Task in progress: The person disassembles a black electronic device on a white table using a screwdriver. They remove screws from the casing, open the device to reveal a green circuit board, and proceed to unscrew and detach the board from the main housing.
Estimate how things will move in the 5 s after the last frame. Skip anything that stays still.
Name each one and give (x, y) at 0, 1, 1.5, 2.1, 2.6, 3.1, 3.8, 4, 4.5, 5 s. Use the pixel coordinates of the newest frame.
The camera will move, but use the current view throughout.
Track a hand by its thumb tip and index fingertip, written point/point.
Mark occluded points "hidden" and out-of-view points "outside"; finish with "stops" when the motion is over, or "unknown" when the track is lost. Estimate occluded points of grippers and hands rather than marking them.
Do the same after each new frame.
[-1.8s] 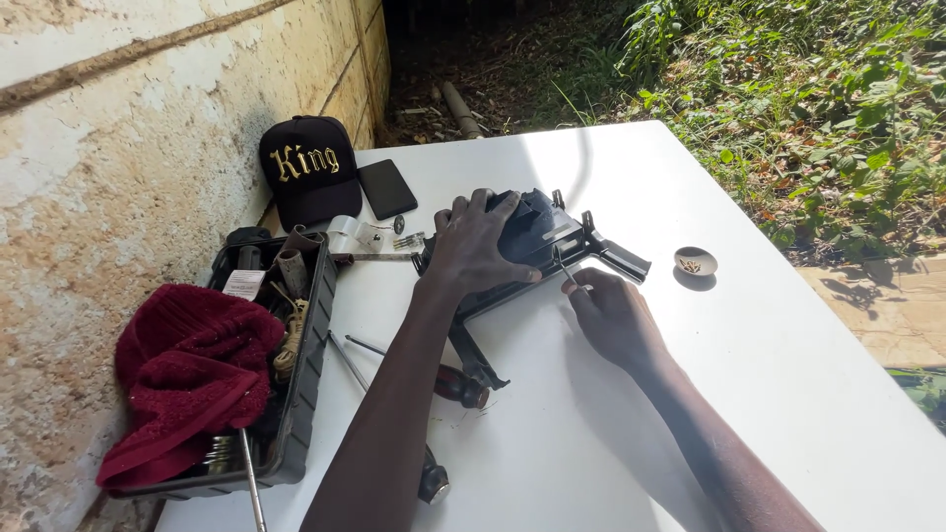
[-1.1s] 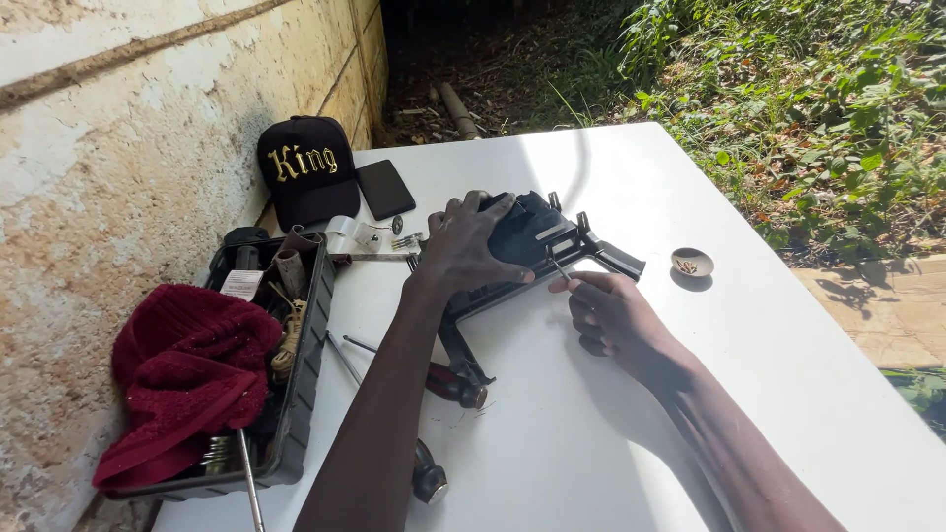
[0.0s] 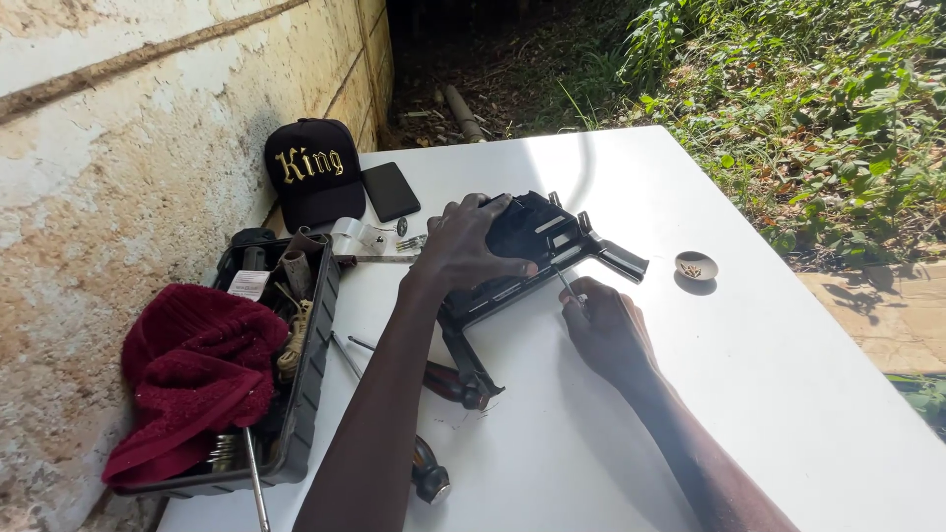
black electronic device: (511, 257) (508, 260) (490, 261) (500, 267) (475, 263) (437, 298) (441, 300) (456, 294) (483, 279) (501, 276)
small clear-handled screwdriver: (573, 296) (588, 267) (598, 278) (562, 262) (545, 242) (488, 267) (495, 273) (513, 248) (584, 229) (561, 304)
left hand: (530, 273)/(508, 198) (529, 240)/(488, 190) (496, 196)/(445, 194) (511, 196)/(442, 199) (350, 232)/(370, 201) (325, 294)/(341, 256) (323, 311)/(328, 266) (335, 297)/(341, 263) (367, 305)/(369, 275) (488, 255)/(505, 226)
right hand: (575, 301)/(566, 299) (557, 274)/(549, 270) (568, 285)/(561, 301) (514, 261)/(520, 260) (504, 260)/(505, 260) (464, 313)/(472, 294) (478, 306)/(482, 288) (493, 275)/(495, 268) (554, 246)/(556, 235) (525, 326)/(511, 298)

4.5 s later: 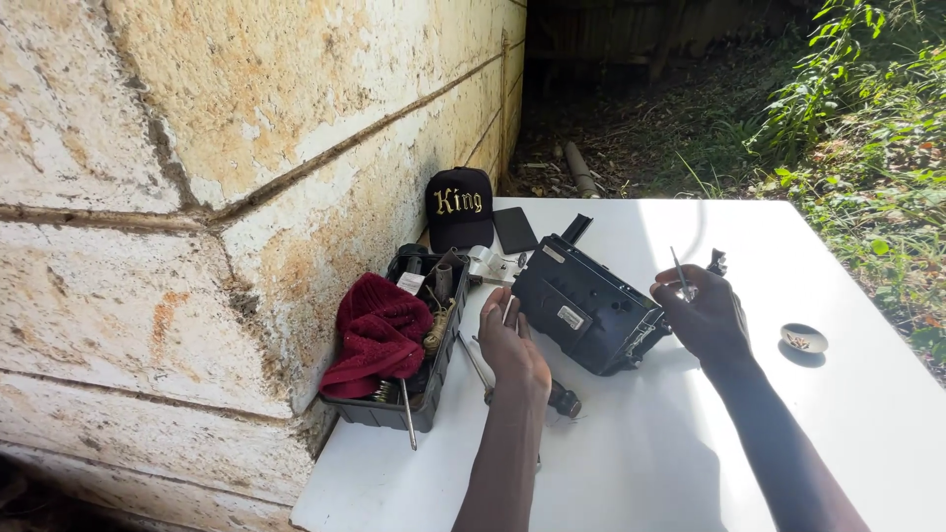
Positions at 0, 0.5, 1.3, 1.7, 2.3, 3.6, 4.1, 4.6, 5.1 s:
black electronic device: (588, 306) (608, 296) (608, 296) (608, 296) (603, 296) (600, 297) (600, 286) (580, 285) (560, 297)
small clear-handled screwdriver: (683, 281) (652, 332) (805, 300) (837, 319) (785, 307) (681, 344) (656, 364) (704, 429) (706, 359)
left hand: (492, 311)/(497, 289) (599, 281)/(614, 266) (706, 294)/(679, 281) (586, 260)/(580, 234) (554, 281)/(543, 252) (581, 309)/(552, 258) (616, 341)/(588, 253) (550, 284)/(504, 235) (512, 280)/(497, 257)
right hand: (653, 291)/(657, 283) (619, 343)/(610, 320) (762, 307)/(762, 309) (819, 325)/(818, 335) (769, 304)/(772, 320) (673, 348)/(660, 329) (643, 370)/(628, 312) (709, 448)/(642, 422) (687, 342)/(662, 340)

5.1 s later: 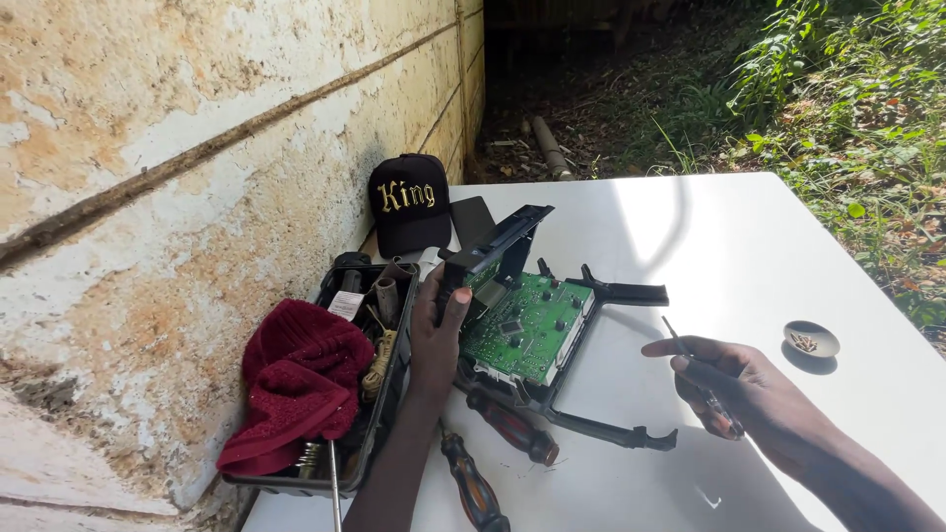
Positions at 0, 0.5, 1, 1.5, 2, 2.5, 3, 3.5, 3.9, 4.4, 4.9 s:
black electronic device: (517, 318) (515, 320) (519, 318) (529, 321) (525, 320) (529, 314) stops
small clear-handled screwdriver: (699, 378) (660, 377) (652, 378) (587, 308) (546, 302) (513, 307) (511, 308) (506, 301) (516, 304) (512, 295) (509, 297)
left hand: (461, 294)/(445, 264) (443, 296)/(428, 269) (438, 292)/(434, 278) (449, 270)/(447, 259) (452, 273)/(468, 262) (445, 286)/(477, 290) (445, 277)/(465, 268) (441, 277)/(477, 276) (445, 281)/(478, 283) (450, 289)/(477, 289) (447, 280)/(480, 278)
right hand: (676, 360)/(646, 355) (672, 389)/(644, 354) (666, 389)/(639, 358) (602, 328)/(589, 313) (545, 312)/(540, 309) (516, 311)/(504, 304) (510, 318)/(503, 305) (510, 309)/(497, 307) (520, 311)/(506, 294) (519, 288)/(532, 314) (513, 299)/(522, 319)

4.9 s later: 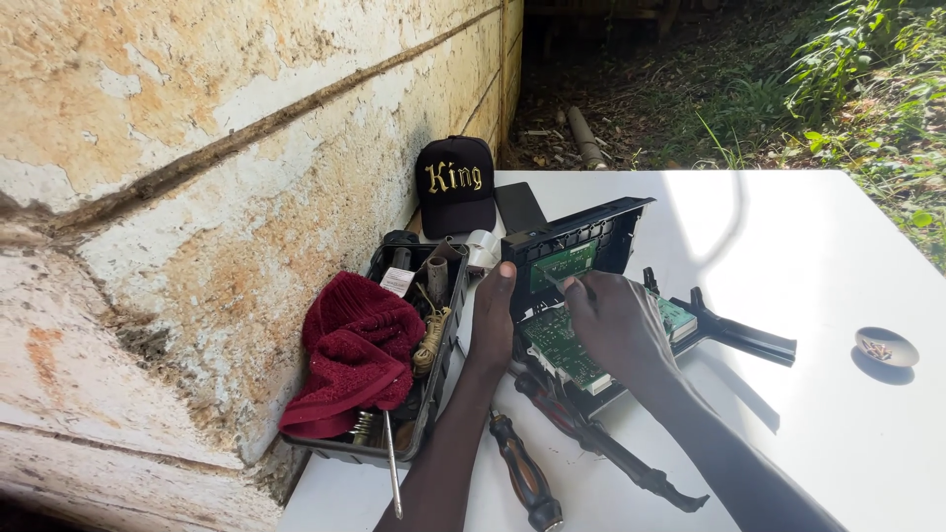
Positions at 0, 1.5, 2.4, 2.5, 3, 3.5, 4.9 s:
small clear-handled screwdriver: (563, 285) (565, 293) (565, 291) (574, 298) (571, 292) (578, 285) (580, 295)
right hand: (568, 287)/(574, 309) (563, 307)/(550, 299) (570, 296)/(553, 298) (572, 292)/(553, 297) (570, 295)/(573, 292) (578, 293)/(588, 301) (571, 297)/(592, 306)

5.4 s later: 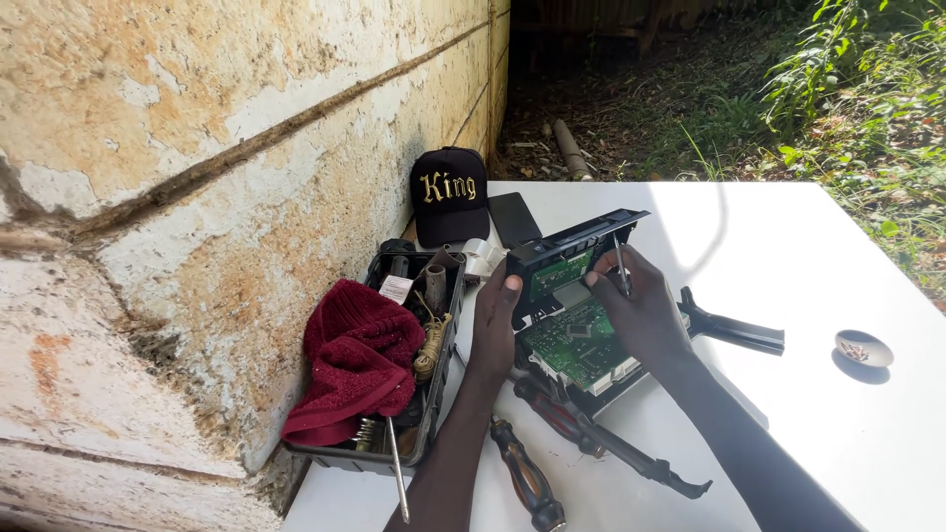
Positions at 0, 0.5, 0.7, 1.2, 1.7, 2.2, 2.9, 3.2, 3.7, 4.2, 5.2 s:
black electronic device: (579, 316) (581, 314) (583, 313) (584, 314) (584, 312) (586, 314) (581, 317) (586, 318) (585, 313) (602, 317) (591, 319)
small clear-handled screwdriver: (622, 270) (605, 270) (607, 266) (605, 266) (601, 262) (582, 301) (628, 274) (887, 279) (923, 295) (646, 233) hidden
left hand: (500, 287)/(516, 257) (514, 278)/(536, 252) (522, 281)/(540, 253) (527, 283)/(514, 259) (508, 290)/(515, 256) (515, 278)/(536, 245) (506, 290)/(517, 265) (506, 285)/(518, 271) (503, 280)/(508, 268) (532, 272)/(523, 242) (488, 283)/(516, 263)
right hand: (589, 280)/(594, 278) (571, 269)/(561, 266) (572, 269)/(565, 269) (565, 265)/(564, 266) (565, 267)/(559, 264) (543, 295)/(538, 302) (600, 296)/(597, 297) (834, 305)/(847, 309) (875, 313)/(876, 317) (614, 233)/(616, 262) (560, 234)/(553, 259)

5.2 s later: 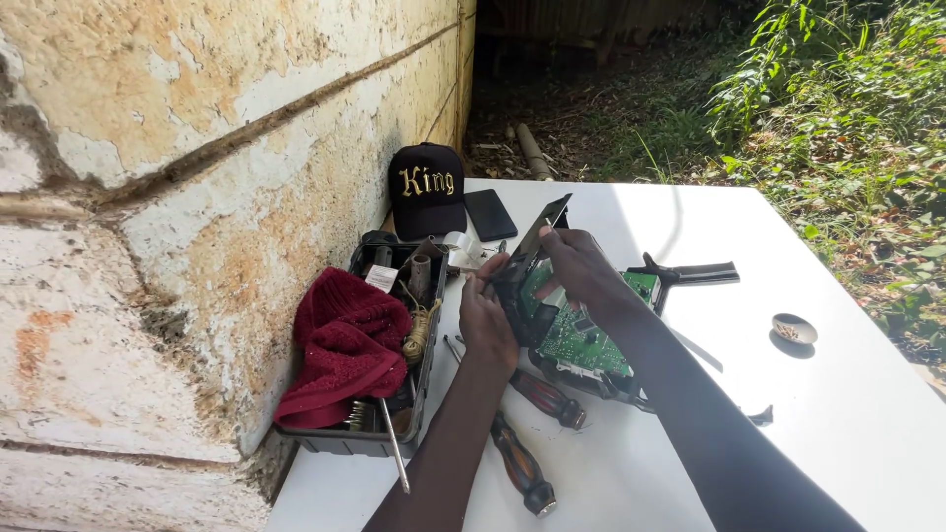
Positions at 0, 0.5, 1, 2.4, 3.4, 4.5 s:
black electronic device: (569, 307) (568, 306) (556, 293) (550, 296) (553, 298) (577, 309)
small clear-handled screwdriver: hidden hidden (521, 260) (520, 277) hidden (569, 295)
left hand: (471, 274)/(497, 255) (479, 258)/(497, 241) (460, 289)/(467, 271) (465, 288)/(473, 267) (465, 291)/(471, 266) (483, 292)/(479, 253)
right hand: (543, 226)/(535, 251) (540, 237)/(521, 255) (529, 271)/(509, 252) (516, 274)/(511, 281) (510, 278)/(501, 277) (563, 306)/(552, 302)

